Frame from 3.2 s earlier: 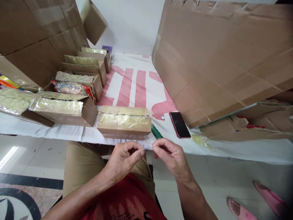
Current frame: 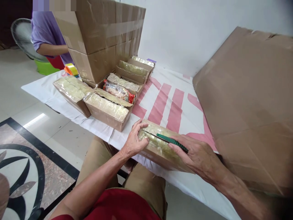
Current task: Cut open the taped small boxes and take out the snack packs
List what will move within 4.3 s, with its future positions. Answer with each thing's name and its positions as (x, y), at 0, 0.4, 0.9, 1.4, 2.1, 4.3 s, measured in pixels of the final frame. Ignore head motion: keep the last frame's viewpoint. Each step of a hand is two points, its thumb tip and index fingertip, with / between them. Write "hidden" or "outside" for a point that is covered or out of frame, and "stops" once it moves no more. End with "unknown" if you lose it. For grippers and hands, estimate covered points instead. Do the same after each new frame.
small taped cardboard box: (160, 147) (158, 146) (166, 147) (167, 148) (162, 153) (174, 132)
green utility knife: (170, 141) (162, 139) (198, 156) (203, 171) hidden (195, 176)
red snack pack: hidden hidden hidden hidden (164, 146) (170, 154)
left hand: (146, 140)/(148, 126) (144, 140)/(148, 126) (144, 139)/(146, 127) (144, 141)/(139, 126) (142, 152)/(137, 152) (111, 144)/(113, 131)
right hand: (172, 142)/(166, 138) (168, 142)/(169, 143) (201, 157)/(209, 166) (208, 177)/(201, 170) (181, 159)/(170, 152) (189, 150)/(186, 143)

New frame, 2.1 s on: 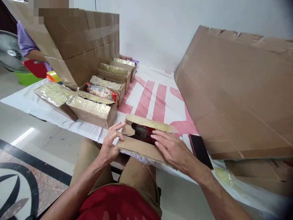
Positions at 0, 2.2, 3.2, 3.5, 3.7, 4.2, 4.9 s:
small taped cardboard box: (144, 139) (157, 120) stops
red snack pack: (144, 133) (138, 134) (144, 86) (104, 110) (117, 110) hidden (84, 124)
left hand: (126, 141)/(122, 142) (94, 137)/(97, 126) (75, 93)/(91, 88) (99, 109)/(100, 93) (108, 115)/(108, 95) unknown
right hand: (158, 140)/(150, 137) (152, 126)/(151, 122) (147, 105)/(146, 92) (137, 144)/(137, 121) (149, 125)/(147, 109) unknown

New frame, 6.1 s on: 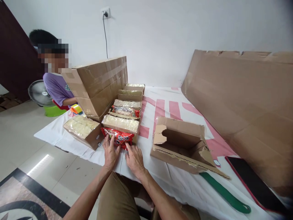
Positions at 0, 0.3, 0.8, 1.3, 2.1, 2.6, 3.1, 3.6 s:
small taped cardboard box: (182, 147) (182, 147) (182, 147) (182, 147) (195, 142) (145, 141) (138, 145) (138, 147)
red snack pack: (118, 136) (120, 129) (123, 117) stops
small taped cardboard box: (121, 125) (123, 119) (127, 109) stops
left hand: (118, 144)/(114, 135) (119, 137)/(116, 128) (123, 125)/(120, 117) (122, 128)/(119, 118) (174, 148)/(165, 135) (128, 152)/(123, 140) (120, 147)/(114, 139) (121, 145)/(116, 136)
right hand: (127, 154)/(125, 143) (126, 144)/(126, 135) (128, 130)/(129, 123) (133, 161)/(134, 153) (210, 163)/(220, 148) (160, 161)/(165, 144) (150, 124)/(152, 119) (159, 137)/(152, 137)

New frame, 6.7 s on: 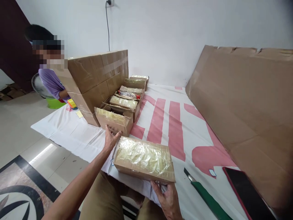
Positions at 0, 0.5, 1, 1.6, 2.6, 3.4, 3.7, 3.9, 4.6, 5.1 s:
small taped cardboard box: (145, 160) (143, 159) (142, 161) (139, 162) (134, 163) (138, 161) (140, 161) (142, 161) (143, 162) (143, 164)
green utility knife: (207, 197) (207, 197) (207, 197) (199, 185) (132, 146) (143, 151) (157, 155) (162, 157) (173, 160) (190, 167)
right hand: (153, 180)/(159, 170) (152, 180)/(158, 170) (175, 190)/(176, 178) (202, 190)/(198, 181) (134, 147)/(135, 148) (148, 152)/(151, 156) (168, 156)/(168, 162) (176, 156)/(173, 165) (186, 162)/(182, 168) (194, 169)/(187, 167)

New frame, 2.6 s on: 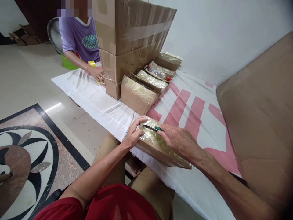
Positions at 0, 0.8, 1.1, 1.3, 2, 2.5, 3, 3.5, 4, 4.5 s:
small taped cardboard box: (160, 144) (163, 144) (163, 143) (164, 144) (164, 144) (164, 146) (166, 146) (166, 151) (164, 144) (167, 146)
green utility knife: (158, 129) (168, 136) (182, 144) (188, 148) (197, 154) (206, 164) (204, 173) (202, 182) stops
green drink carton: hidden hidden hidden hidden hidden hidden hidden (166, 149) (166, 149) (155, 144)
left hand: (142, 133)/(147, 121) (142, 134)/(147, 122) (142, 134)/(146, 122) (142, 134)/(146, 123) (143, 135)/(147, 123) (146, 133)/(144, 118) (148, 139)/(142, 127) (146, 149)/(142, 143) (147, 147)/(143, 145) (143, 145)/(144, 144)
right hand: (160, 130)/(159, 131) (173, 139)/(174, 144) (193, 149)/(192, 154) (205, 152)/(198, 158) (212, 160)/(203, 163) (210, 167)/(201, 162) (195, 164)/(194, 157) (204, 195)/(193, 179) (173, 142)/(171, 130) (160, 144)/(160, 148)

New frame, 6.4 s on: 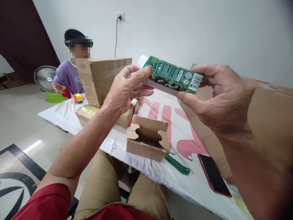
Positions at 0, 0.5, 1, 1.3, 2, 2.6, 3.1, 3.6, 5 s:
small taped cardboard box: (148, 139) (148, 139) (148, 139) (148, 139) (148, 139) (148, 139) (148, 139) (151, 138) (115, 118)
green drink carton: (171, 76) (129, 116) (108, 128) (102, 127) (112, 124) (112, 124) (112, 124) (112, 124) hidden
small blue-edged white label: (114, 146) (114, 146) (114, 146) (114, 146) (114, 146) (132, 174) (194, 160) hidden (187, 158)
left hand: (151, 65)/(142, 70) (111, 111)/(116, 113) (97, 117)/(99, 117) (91, 125)/(95, 123) (109, 130)/(110, 126) (108, 141)/(108, 140) (114, 145)/(113, 143) (134, 148)/(130, 134) (114, 127)/(104, 123)
right hand: (175, 91)/(186, 70) (135, 121)/(133, 112) (113, 133)/(114, 126) (106, 131)/(107, 124) (117, 137)/(112, 135) (137, 169)/(132, 169) (190, 160)/(192, 158) (167, 162)/(173, 145) (123, 134)/(127, 124)

